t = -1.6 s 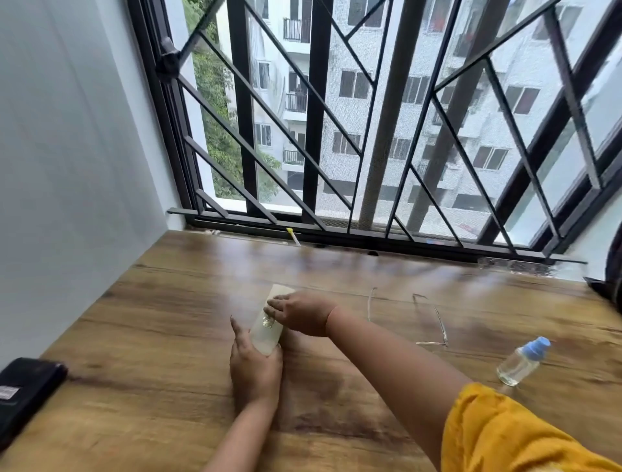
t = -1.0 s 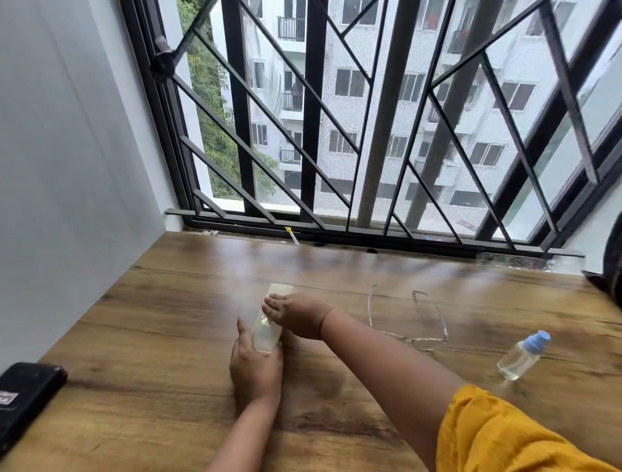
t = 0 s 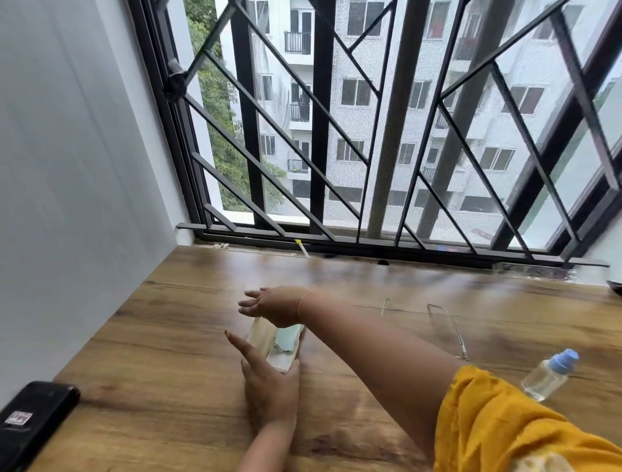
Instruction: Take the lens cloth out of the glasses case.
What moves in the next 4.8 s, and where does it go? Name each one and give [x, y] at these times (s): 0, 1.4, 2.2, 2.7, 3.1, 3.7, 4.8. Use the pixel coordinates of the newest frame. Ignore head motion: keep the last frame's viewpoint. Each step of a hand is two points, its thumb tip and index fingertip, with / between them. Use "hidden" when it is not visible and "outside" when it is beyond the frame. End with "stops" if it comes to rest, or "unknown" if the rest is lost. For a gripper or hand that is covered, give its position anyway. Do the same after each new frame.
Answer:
translucent glasses case: [275, 343] [278, 332] [270, 331] stops
pale green lens cloth: [287, 339] [285, 325] [342, 326] [389, 334] [441, 336] [481, 352] [478, 344]
left hand: [298, 355]/[226, 333] [301, 359]/[226, 335] [299, 357]/[220, 340] [294, 352]/[221, 345] [437, 350]/[431, 319] [455, 312]/[471, 329] [448, 309]/[461, 321]
right hand: [269, 306]/[238, 304] [296, 318]/[295, 317] [354, 316]/[356, 313] [402, 327]/[406, 325] [448, 333]/[442, 327] [490, 326]/[485, 323] [497, 335]/[497, 302]

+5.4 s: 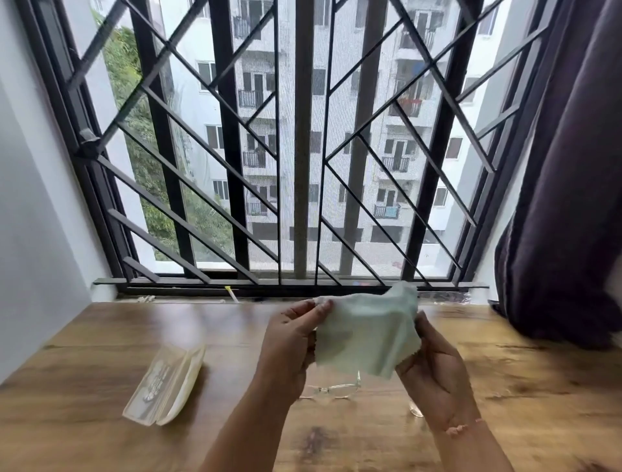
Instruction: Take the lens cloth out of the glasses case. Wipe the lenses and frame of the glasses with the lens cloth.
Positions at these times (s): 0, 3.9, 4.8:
pale green lens cloth: [367, 331] [379, 335] [333, 273]
clear-framed glasses: [328, 387] [355, 243] [377, 264]
left hand: [336, 308]/[340, 311] [304, 233]/[298, 213] [318, 252]/[318, 240]
right hand: [391, 331]/[376, 314] [395, 299]/[376, 288] [329, 265]/[344, 249]

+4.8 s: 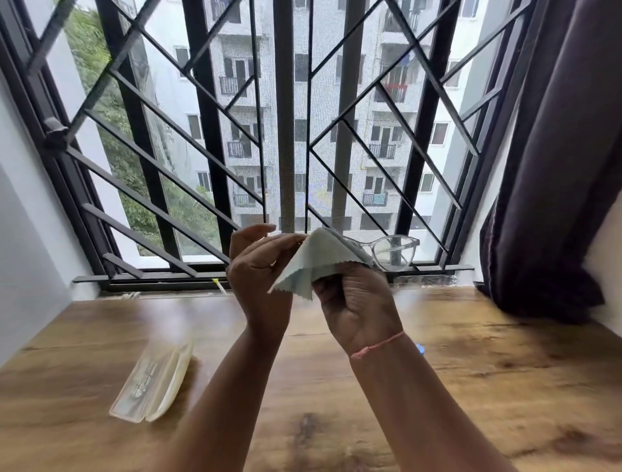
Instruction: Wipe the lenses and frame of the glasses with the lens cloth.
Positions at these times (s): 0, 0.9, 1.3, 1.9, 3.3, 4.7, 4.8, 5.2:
pale green lens cloth: [319, 261] [315, 280] [321, 259] [309, 282] [318, 274] [317, 290] [317, 293] [330, 312]
clear-framed glasses: [363, 249] [358, 268] [355, 248] [349, 258] [350, 268] [338, 273] [338, 276] [318, 279]
left hand: [303, 240]/[302, 227] [290, 249]/[289, 237] [282, 252]/[278, 228] [278, 249]/[273, 233] [282, 266]/[284, 254] [276, 282]/[272, 266] [276, 281]/[272, 265] [266, 280]/[257, 266]
right hand: [315, 252]/[328, 235] [294, 280]/[307, 247] [326, 247]/[331, 242] [301, 289]/[313, 256] [306, 269]/[316, 258] [316, 296]/[324, 268] [319, 303]/[328, 275] [319, 313]/[321, 288]

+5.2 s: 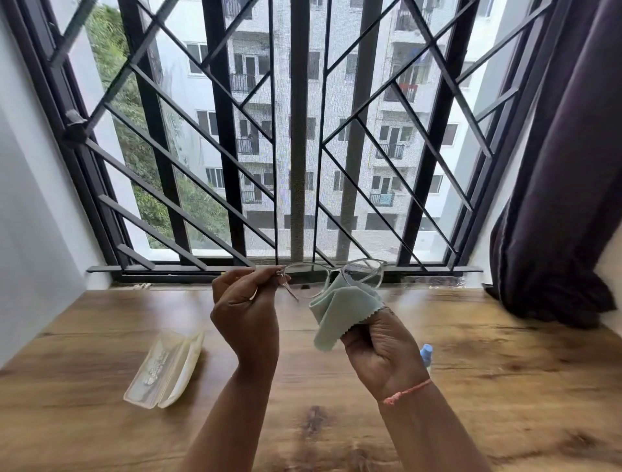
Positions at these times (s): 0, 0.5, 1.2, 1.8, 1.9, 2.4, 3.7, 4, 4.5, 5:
pale green lens cloth: [343, 307] [360, 302] [367, 295] [370, 301] [376, 292] [371, 299] [365, 311] [362, 319] [370, 297] [363, 315]
clear-framed glasses: [332, 273] [342, 286] [329, 283] [336, 289] [336, 289] [327, 283] [328, 288] [334, 298] [326, 289] [325, 289]
left hand: [280, 273]/[274, 259] [290, 275]/[283, 263] [280, 276]/[273, 264] [284, 280]/[265, 255] [285, 280]/[270, 257] [278, 279]/[264, 260] [278, 284]/[268, 271] [284, 287]/[277, 276] [277, 283]/[262, 260] [275, 282]/[268, 270]
right hand: [333, 307]/[335, 283] [347, 301]/[355, 277] [368, 296]/[357, 271] [362, 300]/[365, 281] [372, 287]/[378, 280] [374, 296]/[369, 272] [359, 313]/[358, 286] [343, 315]/[344, 287] [364, 290]/[371, 281] [346, 320]/[341, 287]

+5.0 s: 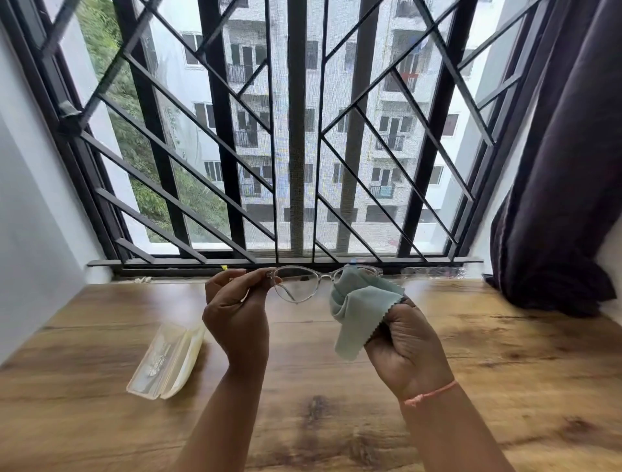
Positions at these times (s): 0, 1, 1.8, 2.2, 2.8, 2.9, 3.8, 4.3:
pale green lens cloth: [363, 305] [363, 306] [361, 314] [353, 319] [385, 288] [372, 292] [433, 292] [371, 309]
clear-framed glasses: [325, 279] [326, 279] [366, 272] [361, 273] [358, 278] [354, 277] [363, 285] [356, 281]
left hand: [274, 274]/[267, 261] [285, 284]/[279, 267] [353, 274]/[347, 260] [340, 269]/[341, 269] [342, 273]/[347, 274] [342, 276]/[348, 273] [339, 275]/[342, 281] [342, 276]/[345, 286]
right hand: [346, 311]/[341, 277] [352, 307]/[347, 281] [356, 303]/[359, 272] [354, 314]/[353, 277] [370, 285]/[379, 247] [366, 284]/[372, 243] [444, 269]/[464, 235] [356, 286]/[372, 250]

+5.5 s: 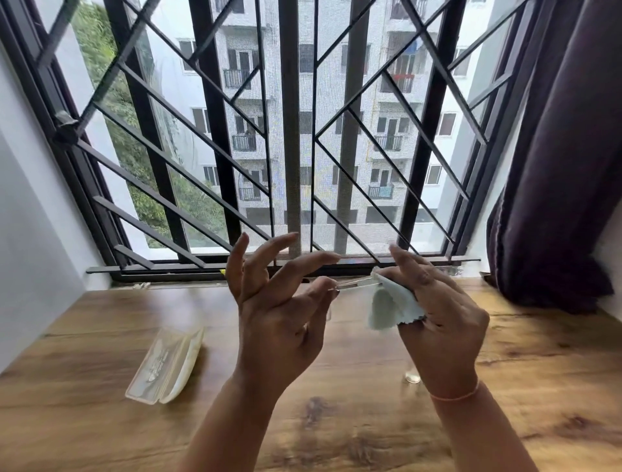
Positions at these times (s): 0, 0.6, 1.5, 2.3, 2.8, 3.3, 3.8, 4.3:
pale green lens cloth: [394, 304] [429, 287] [420, 311] [421, 284] [412, 300] [442, 271] [464, 268] [425, 312]
clear-framed glasses: [351, 286] [337, 273] [321, 261] [341, 293] [340, 300] [355, 323] [354, 322] [344, 331]
left hand: [328, 277]/[331, 287] [303, 270]/[306, 273] [281, 267]/[284, 269] [288, 284]/[286, 276] [285, 286]/[284, 277] [302, 294]/[312, 279] [298, 292]/[305, 277] [299, 292]/[301, 294]
right hand: [385, 279]/[400, 247] [420, 265]/[443, 239] [420, 284]/[412, 261] [414, 289]/[412, 258] [393, 293]/[400, 270] [431, 265]/[445, 233] [467, 251]/[469, 228] [406, 302]/[400, 283]

